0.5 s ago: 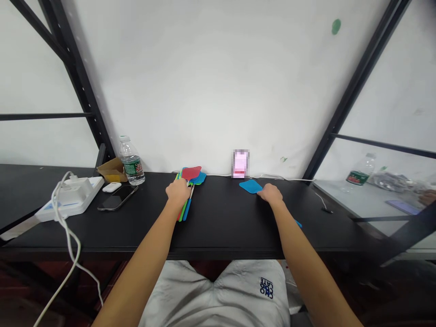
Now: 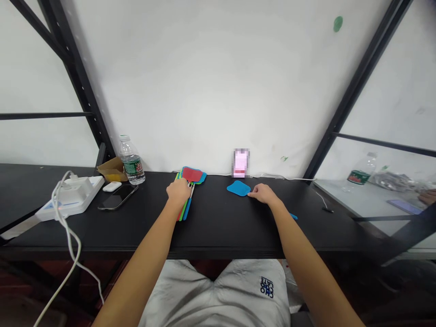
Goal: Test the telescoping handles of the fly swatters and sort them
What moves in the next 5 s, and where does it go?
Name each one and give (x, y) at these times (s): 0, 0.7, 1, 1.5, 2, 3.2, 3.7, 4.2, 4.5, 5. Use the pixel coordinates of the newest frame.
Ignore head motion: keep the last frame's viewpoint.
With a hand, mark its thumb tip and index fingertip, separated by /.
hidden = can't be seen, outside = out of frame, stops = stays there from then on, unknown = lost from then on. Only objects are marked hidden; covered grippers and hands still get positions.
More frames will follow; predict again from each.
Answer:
blue fly swatter head: (238, 188) (240, 185) (239, 185) (240, 185) (241, 184) (230, 168) (242, 153) (278, 154) (279, 162) (294, 171)
telescoping metal rod: (251, 193) (253, 192) (253, 192) (254, 193) (254, 192) hidden hidden (262, 180) (263, 180) (265, 192)
blue handle grip: (294, 216) (267, 209) (267, 209) (267, 209) (267, 209) hidden hidden (250, 196) (250, 192) (242, 190)
left hand: (190, 188)/(185, 187) (190, 188)/(186, 187) (191, 187)/(187, 186) (192, 186)/(187, 185) (192, 184)/(188, 184) (238, 206)/(232, 205) (259, 212)/(255, 198) (251, 201)/(249, 201) (247, 200)/(249, 198) (242, 193)/(239, 195)
right hand: (249, 194)/(254, 197) (248, 191)/(253, 197) (248, 191)/(253, 197) (248, 191)/(253, 197) (247, 190)/(252, 196) (236, 181)/(241, 186) (243, 170)/(247, 178) (266, 170)/(259, 176) (267, 172)/(257, 177) (283, 174)/(275, 176)

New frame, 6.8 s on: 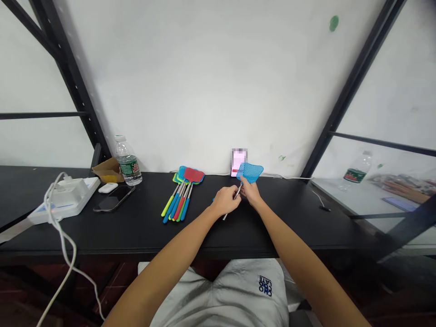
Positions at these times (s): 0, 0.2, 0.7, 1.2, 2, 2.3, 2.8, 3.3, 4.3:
blue fly swatter head: (250, 173) (249, 174) (243, 178) (243, 175) (245, 174) (274, 177) (251, 182) (245, 184) (250, 173)
telescoping metal rod: (232, 203) (232, 203) (226, 211) (227, 211) (227, 207) stops
right hand: (240, 177)/(245, 184) (239, 179)/(246, 184) (234, 184)/(238, 189) (236, 180)/(239, 186) (237, 177)/(239, 185) (263, 176)/(265, 180) (250, 186)/(254, 192) (244, 188)/(252, 194) (244, 180)/(243, 182)

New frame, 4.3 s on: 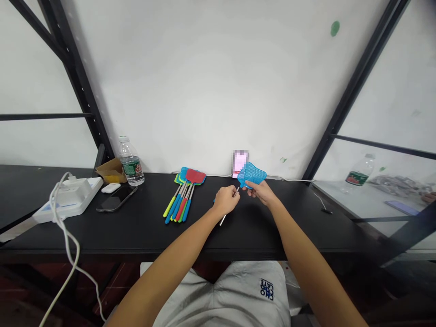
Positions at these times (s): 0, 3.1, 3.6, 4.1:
blue fly swatter head: (251, 174) hidden (267, 176) (269, 178)
telescoping metal rod: (229, 208) (248, 185) (243, 188) (243, 187)
blue handle grip: (215, 201) (230, 192) stops

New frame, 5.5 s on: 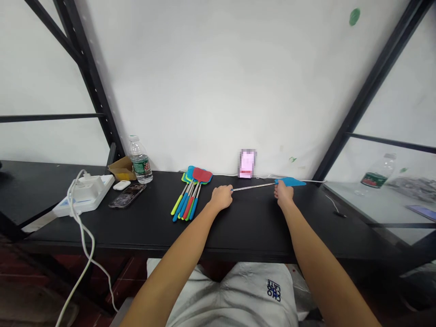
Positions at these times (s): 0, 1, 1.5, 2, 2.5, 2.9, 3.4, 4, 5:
blue fly swatter head: (292, 183) (281, 180) (275, 175) (268, 171) (249, 174) (218, 158) (194, 169) (196, 172) (197, 174)
telescoping metal rod: (253, 186) (249, 185) (246, 186) (245, 187) (237, 191) (210, 177) (187, 182) (190, 187) (193, 185)
blue handle grip: hidden hidden hidden (236, 194) (223, 215) (201, 206) hidden hidden hidden
left hand: (231, 192)/(231, 194) (230, 191)/(232, 194) (235, 192)/(237, 194) (240, 194)/(239, 193) (238, 195)/(234, 199) (213, 181)/(209, 186) (191, 186)/(186, 190) (195, 181)/(185, 185) (201, 194)/(188, 190)

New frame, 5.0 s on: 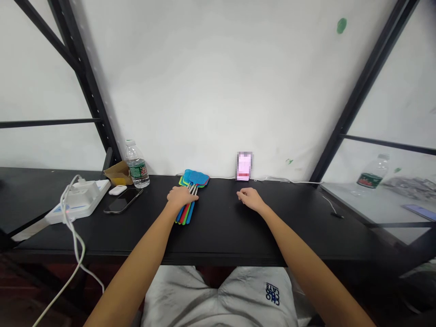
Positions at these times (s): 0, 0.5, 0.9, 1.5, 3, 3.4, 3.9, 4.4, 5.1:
blue fly swatter head: (194, 177) (196, 177) (196, 177) (193, 175) (186, 156) (225, 174) (235, 187) (236, 193) (237, 193)
telescoping metal rod: (191, 189) (191, 189) (191, 189) (186, 187) (179, 181) (208, 194) (213, 202) (216, 205) (216, 205)
blue handle grip: hidden hidden hidden hidden (170, 209) (188, 216) (192, 221) stops
left hand: (199, 197)/(186, 194) (196, 197)/(187, 194) (195, 196)/(187, 195) (192, 193)/(178, 188) (186, 174)/(186, 180) (215, 191)/(212, 197) (223, 203)/(216, 206) (223, 207)/(217, 209) (224, 205)/(218, 212)
right hand: (238, 193)/(240, 200) (238, 193)/(241, 200) (238, 193)/(241, 201) (238, 193)/(241, 201) (238, 194)/(241, 201) (238, 193)/(241, 201) (237, 188)/(238, 197) (246, 187)/(245, 191) (244, 187)/(244, 191)

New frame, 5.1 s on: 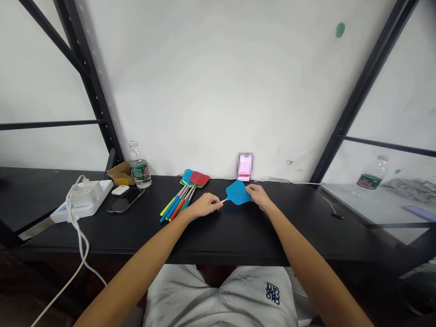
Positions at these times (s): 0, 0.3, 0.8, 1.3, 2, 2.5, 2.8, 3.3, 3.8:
blue fly swatter head: (238, 193) (238, 194) (242, 202) (244, 200) (264, 192) (260, 197) (260, 199) (264, 200) (264, 200)
telescoping metal rod: (217, 204) (218, 207) (223, 212) (224, 212) (229, 210) (228, 210) (228, 209) (222, 204) (222, 200)
blue handle grip: (196, 219) (198, 222) (202, 223) (206, 225) (203, 227) (203, 227) (203, 227) (199, 225) (199, 224)
left hand: (225, 205)/(219, 212) (227, 207)/(223, 212) (232, 210)/(224, 215) (235, 210)/(226, 215) (232, 211)/(228, 216) (231, 212)/(228, 217) (231, 212)/(228, 217) (225, 204)/(222, 209) (224, 203)/(220, 209)
right hand: (245, 187)/(245, 192) (243, 188)/(245, 194) (246, 184)/(245, 193) (253, 181)/(249, 190) (277, 178)/(269, 182) (267, 186)/(267, 189) (268, 189)/(270, 189) (236, 192)/(236, 192) (226, 202)/(226, 204)

